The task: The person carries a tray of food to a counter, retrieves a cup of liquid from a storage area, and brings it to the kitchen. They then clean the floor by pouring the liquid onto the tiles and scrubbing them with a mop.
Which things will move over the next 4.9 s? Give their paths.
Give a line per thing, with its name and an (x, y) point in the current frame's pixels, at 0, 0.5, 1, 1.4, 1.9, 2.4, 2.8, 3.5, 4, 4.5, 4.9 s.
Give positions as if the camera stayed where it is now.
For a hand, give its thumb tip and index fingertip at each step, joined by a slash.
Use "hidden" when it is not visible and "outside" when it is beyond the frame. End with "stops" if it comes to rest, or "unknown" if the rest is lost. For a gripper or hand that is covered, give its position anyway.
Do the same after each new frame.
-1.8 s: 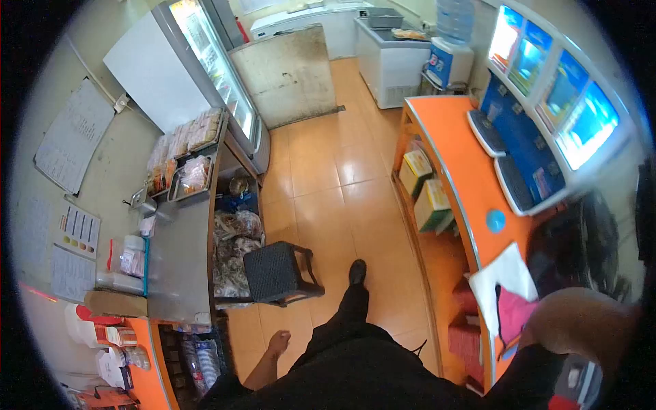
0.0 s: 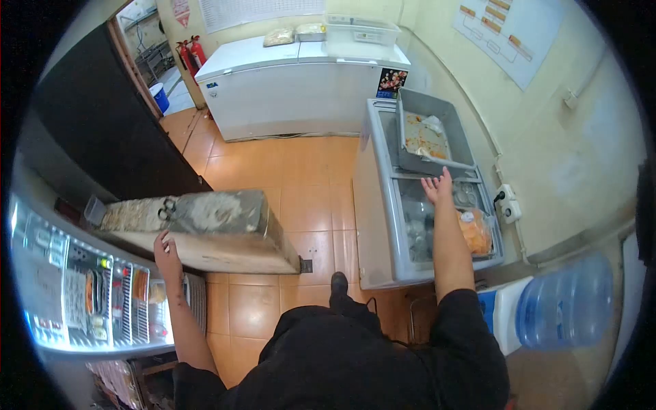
gray plastic tub: (430, 133) (420, 113) (166, 112) (120, 198) (134, 190) (127, 187) (133, 203) (140, 183) stops
black-handled scissors: (166, 216) (166, 216) (167, 212) (173, 213) hidden hidden hidden (197, 203) (197, 203) hidden hidden
tray of wrapped orange food: (473, 232) (473, 232) (473, 232) (473, 232) (473, 232) (473, 232) (473, 232) (463, 225) (460, 235) (452, 171) hidden
left hand: (173, 243)/(168, 234) (176, 248)/(169, 244) (182, 212)/(177, 212) (196, 213)/(197, 212) (205, 216)/(200, 209) (188, 202)/(168, 195) (219, 203)/(206, 193) (275, 153)/(277, 148) (340, 111)/(343, 111) (264, 105)/(267, 108) (223, 100)/(225, 102)
right hand: (444, 169)/(438, 176) (438, 131)/(434, 131) (217, 93)/(217, 95) (135, 172)/(139, 170) (150, 173)/(155, 173) (143, 165)/(147, 165) (153, 187)/(157, 188) (463, 227)/(467, 237) (463, 246)/(470, 255) (424, 136)/(433, 136) (315, 88)/(317, 92)

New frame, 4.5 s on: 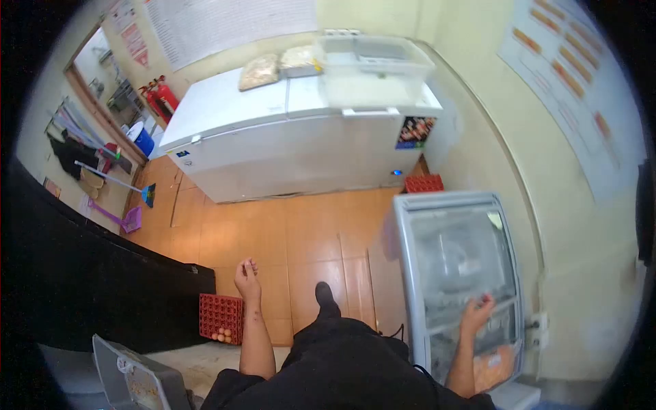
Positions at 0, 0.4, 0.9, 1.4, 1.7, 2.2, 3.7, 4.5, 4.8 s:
left hand: (246, 263)/(250, 260) (188, 230)/(192, 230) (217, 284)/(223, 288) (164, 242)/(168, 242) (122, 218)/(124, 219) (125, 200)/(126, 201) (145, 99)/(144, 101) (181, 70)/(180, 71) (204, 50)/(202, 51)
right hand: (474, 300)/(484, 297) (317, 207)/(322, 213) (209, 155)/(213, 155) (142, 163)/(145, 164) (144, 151)/(148, 151) (119, 140)/(123, 140) (171, 92)/(171, 94) (195, 65)/(194, 67) (197, 69)/(197, 71)

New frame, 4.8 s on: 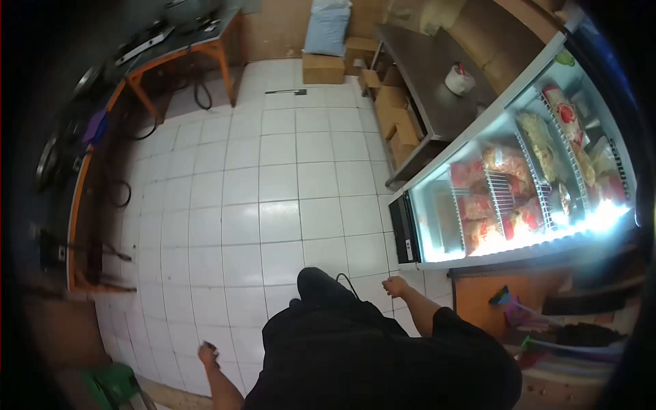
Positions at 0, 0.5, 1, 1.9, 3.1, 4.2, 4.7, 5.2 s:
left hand: (207, 341)/(212, 346) (222, 270)/(228, 276) (237, 325)/(246, 328) (213, 390)/(219, 385) outside outside outside (398, 368)/(394, 368)
right hand: (381, 288)/(383, 290) (329, 182)/(332, 187) (214, 204)/(221, 203) (140, 312)/(141, 309) outside outside outside (482, 402)/(478, 402)

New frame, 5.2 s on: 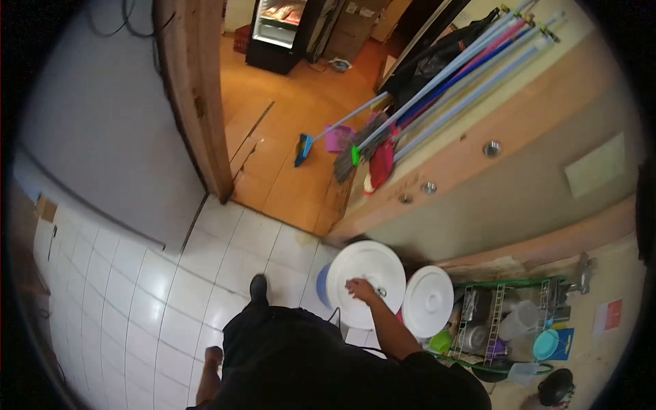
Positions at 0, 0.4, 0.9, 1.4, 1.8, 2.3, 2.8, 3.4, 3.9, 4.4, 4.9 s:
mop with light blue handle and green clamp: (420, 97) (420, 97) (435, 102) (432, 94) (412, 102) (350, 94) (365, 158) (349, 178) stops
left hand: (218, 344)/(217, 346) (240, 152)/(238, 157) (255, 123)/(253, 129) (276, 76)/(273, 77) (330, 59)/(335, 61) (334, 95)/(332, 96) (388, 153)/(384, 152) (339, 131)/(340, 135) (293, 44)/(290, 45) (298, 57)/(297, 59) (317, 47)/(315, 48)
right hand: (347, 283)/(346, 286) (357, 219)/(354, 223) (434, 76)/(440, 82) (437, 70)/(434, 64) (382, 70)/(385, 74) (354, 60)/(362, 67) (246, 209)/(241, 218) (277, 169)/(273, 175) (309, 112)/(306, 115) (354, 75)/(352, 77) (388, 49)/(387, 51)

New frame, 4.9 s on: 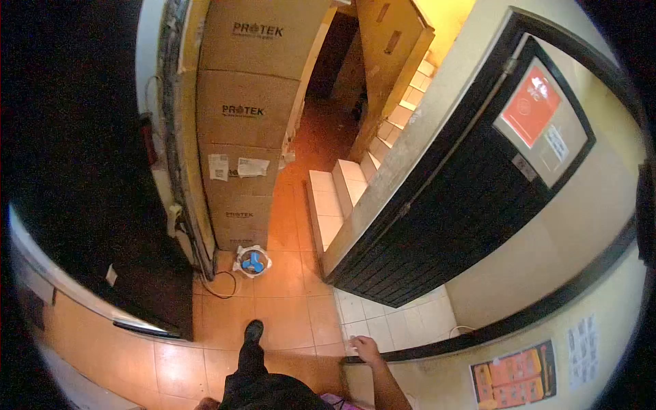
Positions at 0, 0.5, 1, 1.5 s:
left hand: (220, 395)/(219, 400) (267, 248)/(265, 250) (309, 211)/(308, 213) (321, 175)/(319, 178)
right hand: (353, 341)/(351, 341) (363, 325)/(360, 332) (372, 247)/(372, 253) (360, 212)/(362, 219)

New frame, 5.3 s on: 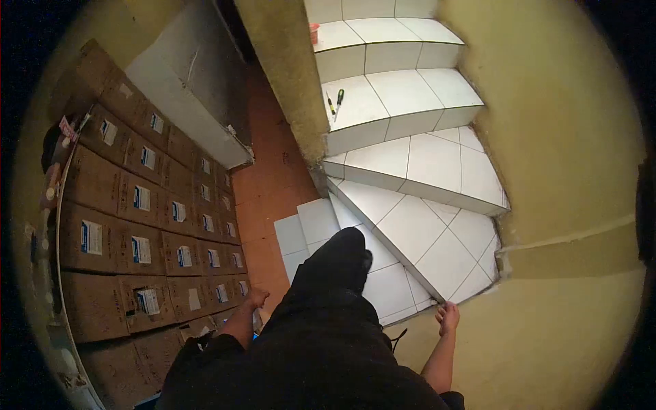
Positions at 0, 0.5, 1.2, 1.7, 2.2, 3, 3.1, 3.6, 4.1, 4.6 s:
clear measuring cup of blue liquid: hidden hidden outside outside outside (353, 8) (356, 29) (243, 208) (198, 342) outside

